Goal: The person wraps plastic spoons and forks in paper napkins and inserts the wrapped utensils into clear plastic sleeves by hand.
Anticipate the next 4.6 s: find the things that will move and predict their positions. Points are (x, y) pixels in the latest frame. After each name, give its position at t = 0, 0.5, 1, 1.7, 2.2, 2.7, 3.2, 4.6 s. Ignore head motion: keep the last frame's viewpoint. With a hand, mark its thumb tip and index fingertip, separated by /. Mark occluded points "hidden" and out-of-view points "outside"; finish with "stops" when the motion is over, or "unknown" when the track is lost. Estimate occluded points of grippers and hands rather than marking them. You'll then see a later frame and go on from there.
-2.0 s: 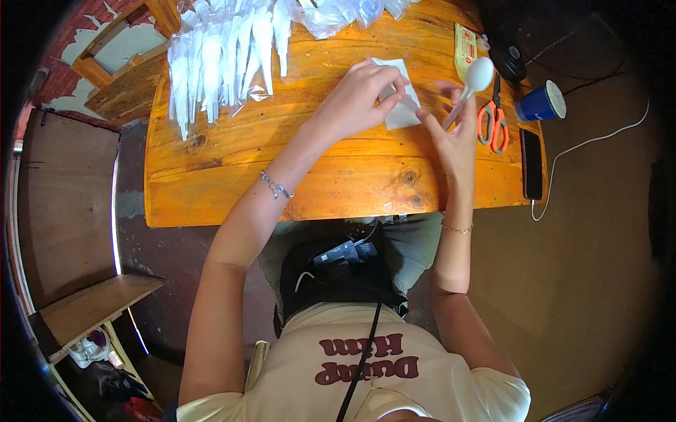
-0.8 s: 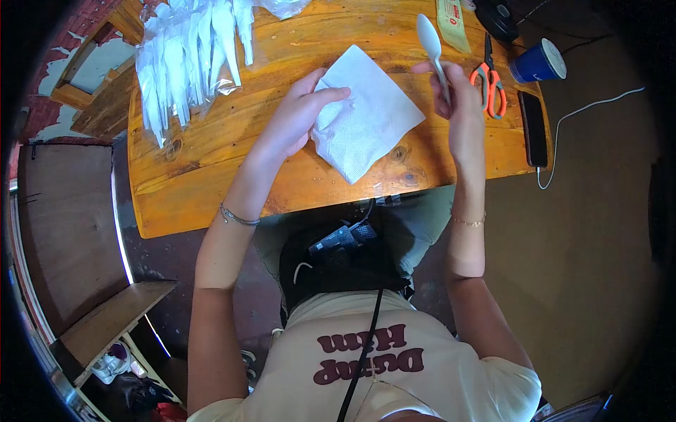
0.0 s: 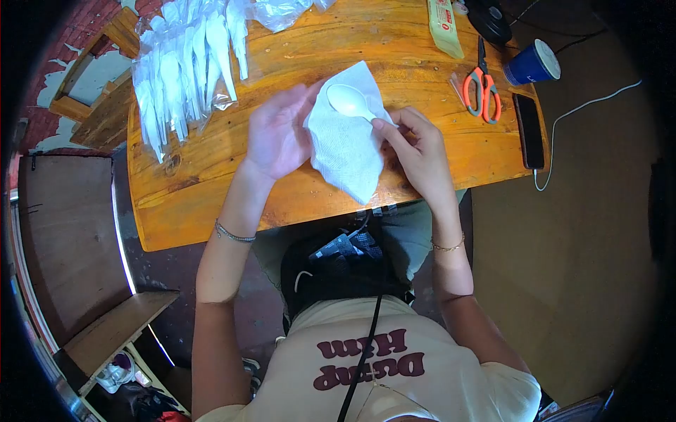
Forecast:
white paper napkin: (346, 133) (341, 137) (322, 133) (315, 143) (318, 154) (316, 153) (319, 152) (326, 143)
white plastic spoon: (361, 110) (353, 120) (353, 106) (353, 119) (357, 123) (355, 121) (348, 123) hidden
left hand: (293, 84)/(339, 82) (331, 105)/(341, 93) (222, 83)/(305, 80) (228, 166)/(295, 114) (229, 180)/(285, 121) (224, 165)/(296, 120) (219, 155)/(297, 113) (324, 123)/(319, 110)
right hand: (375, 129)/(382, 128) (380, 141)/(386, 126) (372, 141)/(367, 141) (375, 150)/(371, 141) (375, 153)/(371, 154) (381, 154)/(367, 152) (377, 155)/(366, 147) (373, 161)/(375, 139)

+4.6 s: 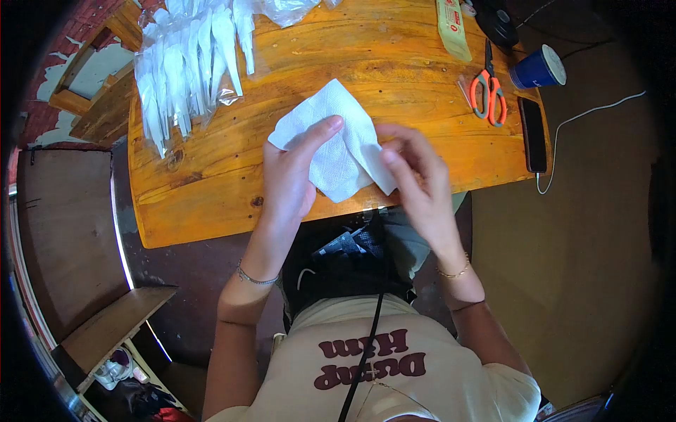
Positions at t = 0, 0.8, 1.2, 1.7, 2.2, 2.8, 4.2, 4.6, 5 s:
white paper napkin: (336, 142) (321, 137) (307, 129) (307, 128) (306, 131) hidden (342, 126) stops
left hand: (335, 122)/(330, 108) (322, 124)/(316, 111) (305, 118)/(298, 108) stops
right hand: (383, 162)/(385, 140) (373, 150)/(382, 119) outside outside outside outside (378, 126)/(380, 118) (378, 121)/(382, 112) (379, 134)/(382, 124)

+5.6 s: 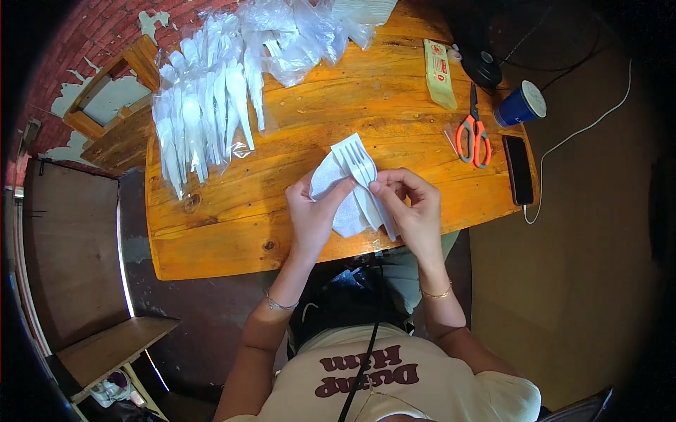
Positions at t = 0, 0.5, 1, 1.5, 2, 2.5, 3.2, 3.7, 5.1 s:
white paper napkin: (346, 187) (346, 185) (349, 191) (346, 196) (340, 193) (332, 191) (329, 188) (325, 193) (317, 194)
white plastic fork: (370, 185) (403, 177) (369, 186) (361, 184) (356, 183) (355, 177) hidden hidden hidden
left hand: (351, 179)/(348, 168) (352, 180)/(348, 169) (351, 185)/(350, 172) (350, 180)/(348, 172) (339, 172)/(338, 162) (311, 182)/(319, 164) (315, 167)/(327, 151) (314, 166)/(328, 148) (322, 205)/(331, 184)
right hand: (376, 187)/(378, 183) (399, 183)/(400, 172) (373, 186)/(373, 182) (370, 189)/(373, 182) (376, 200)/(371, 188) (378, 199)/(374, 184) (376, 203)/(367, 180) (361, 213)/(359, 194) (356, 222)/(350, 200)

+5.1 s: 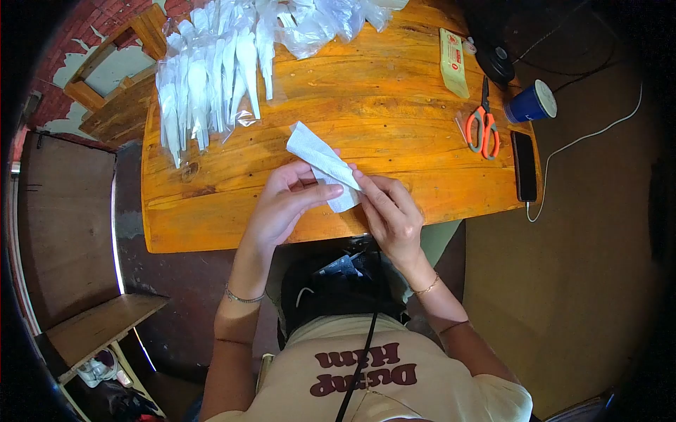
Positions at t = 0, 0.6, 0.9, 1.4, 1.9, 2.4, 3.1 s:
white paper napkin: (325, 166) (319, 158) (323, 152) (322, 157) (307, 149) (315, 155) (305, 151)
clear plastic sleeve: (461, 127) (461, 127) (461, 127) (461, 127) (463, 124) (464, 122) (430, 143)
left hand: (330, 177)/(340, 157) (332, 170)/(338, 146) (333, 179)/(336, 164) (336, 173)/(342, 157) (312, 157)/(319, 139) (319, 162)/(324, 144) (307, 157)/(314, 140)
right hand: (364, 199)/(361, 174) (357, 183)/(353, 183) (357, 182)/(360, 176) (366, 188)/(366, 167) (454, 128)/(463, 113) (463, 127)/(469, 113) (435, 123)/(440, 121)

